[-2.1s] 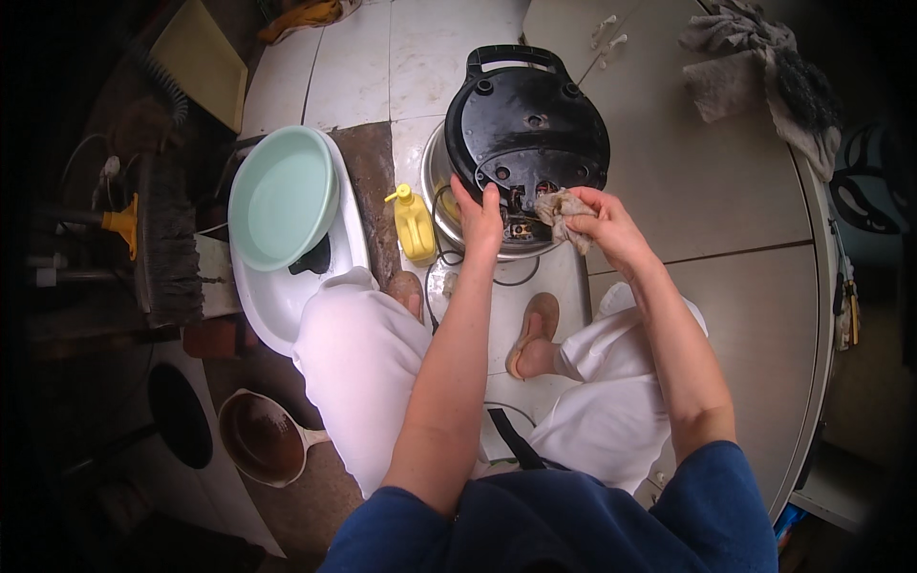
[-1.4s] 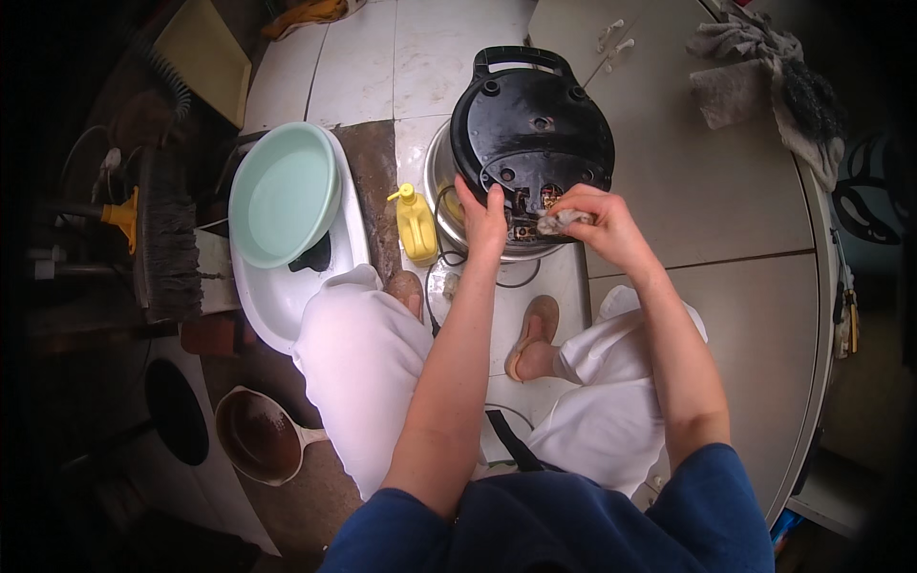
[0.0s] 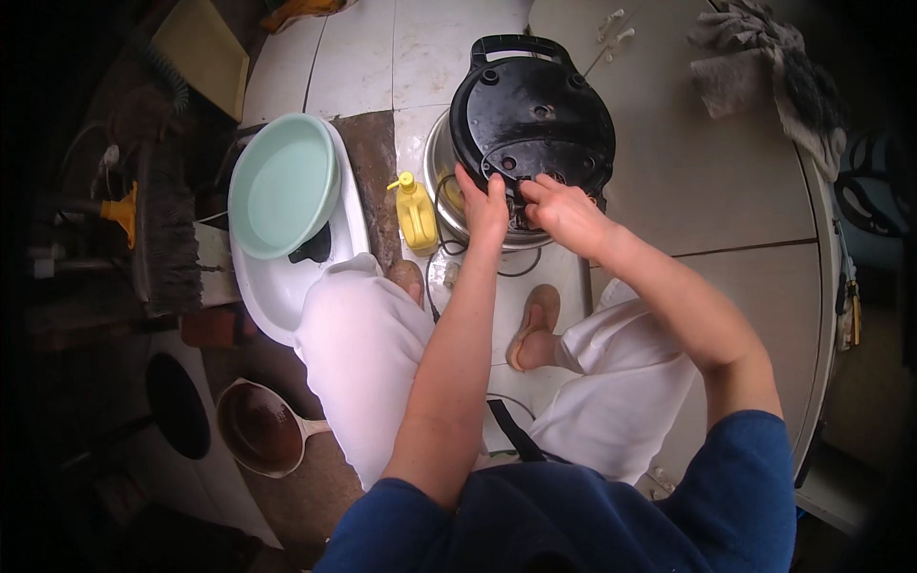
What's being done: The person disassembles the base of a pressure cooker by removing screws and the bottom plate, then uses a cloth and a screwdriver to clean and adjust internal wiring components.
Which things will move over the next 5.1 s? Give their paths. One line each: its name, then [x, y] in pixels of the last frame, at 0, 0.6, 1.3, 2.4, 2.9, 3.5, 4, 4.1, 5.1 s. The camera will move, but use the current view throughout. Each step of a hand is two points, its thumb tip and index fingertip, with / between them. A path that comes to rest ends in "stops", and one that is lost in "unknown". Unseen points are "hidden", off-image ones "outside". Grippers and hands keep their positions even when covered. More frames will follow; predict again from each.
crumpled dirty beige cloth: hidden hidden [583, 204] [508, 209] [543, 199] [505, 195] [553, 195] [547, 196] [505, 211]
right hand: [541, 221]/[543, 218] [541, 225]/[546, 225] [592, 200]/[582, 191] [523, 225]/[523, 219] [548, 204]/[547, 185] [515, 199]/[515, 184] [555, 193]/[546, 179] [553, 193]/[541, 173] [512, 203]/[516, 199]

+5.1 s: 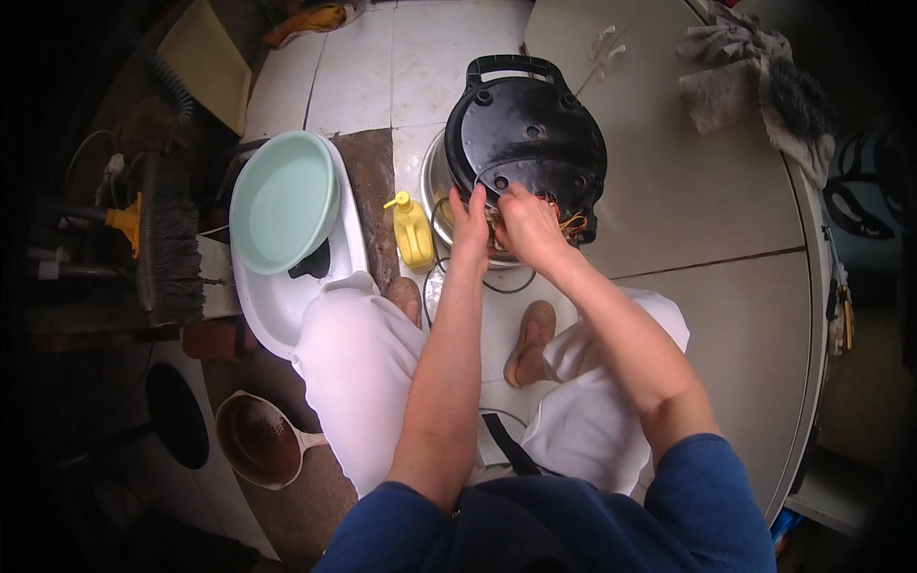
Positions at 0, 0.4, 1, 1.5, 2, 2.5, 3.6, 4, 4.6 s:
crumpled dirty beige cloth: [499, 229] [549, 222] [510, 268] [508, 255] [486, 228] [514, 225] [504, 232] [549, 206] [558, 213]
black power cord: [436, 264] [436, 264] [454, 205] [452, 198] [442, 192] [446, 195] [457, 199] [454, 200] [459, 209]
left hand: [479, 186]/[455, 190] [472, 188]/[452, 193] [475, 212]/[474, 219] [472, 214]/[472, 213] [473, 215]/[471, 211] [470, 210]/[475, 213] [470, 208]/[480, 214] [469, 212]/[481, 215] [486, 243]/[480, 231]
right hand: [505, 221]/[509, 218] [550, 226]/[546, 215] [520, 263]/[509, 246] [518, 250]/[509, 234] [498, 227]/[488, 216] [522, 219]/[520, 214] [506, 214]/[508, 207] [567, 208]/[554, 186] [564, 209]/[564, 196]

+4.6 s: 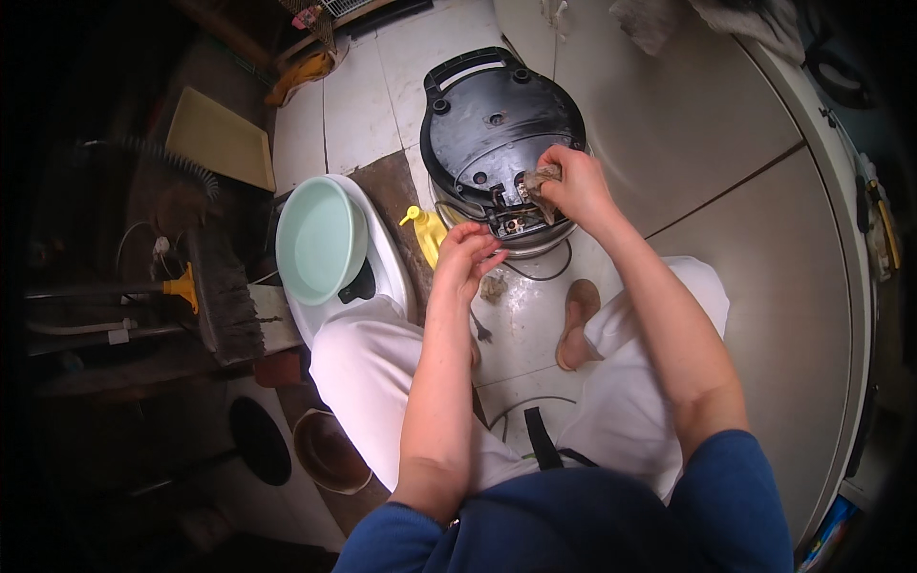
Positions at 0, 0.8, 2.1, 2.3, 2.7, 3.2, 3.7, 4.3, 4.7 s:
crumpled dirty beige cloth: [542, 189] [501, 232] [450, 236] [454, 234] [457, 238] [490, 318] [486, 339] [469, 346] [438, 290]
yellow and black screwdriver: [888, 226] [888, 226] hidden hidden [881, 161] [634, 303] [606, 315] [600, 321] [585, 256]
black power cord: [444, 212] [473, 273] stops
left hand: [487, 236]/[481, 226] [494, 244]/[480, 223] [423, 229]/[429, 207] [422, 228]/[428, 208] [426, 228]/[431, 213] [495, 259]/[496, 196] [495, 280]/[500, 249] [473, 293]/[477, 258] [421, 238]/[422, 219]
right hand: [545, 184]/[544, 170] [507, 223]/[504, 216] [868, 198]/[863, 185] [869, 193]/[867, 183] [885, 186]/[886, 169] [679, 310]/[646, 288] [653, 319]/[613, 308] [637, 335]/[632, 308] [615, 278]/[598, 233]

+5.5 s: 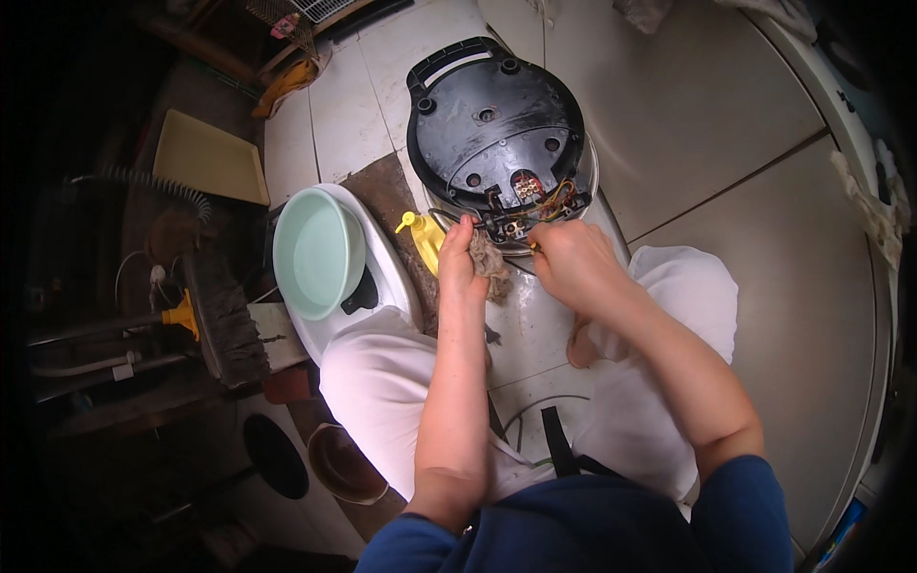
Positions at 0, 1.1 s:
right hand: [547, 254]/[542, 245] [558, 272]/[547, 253]

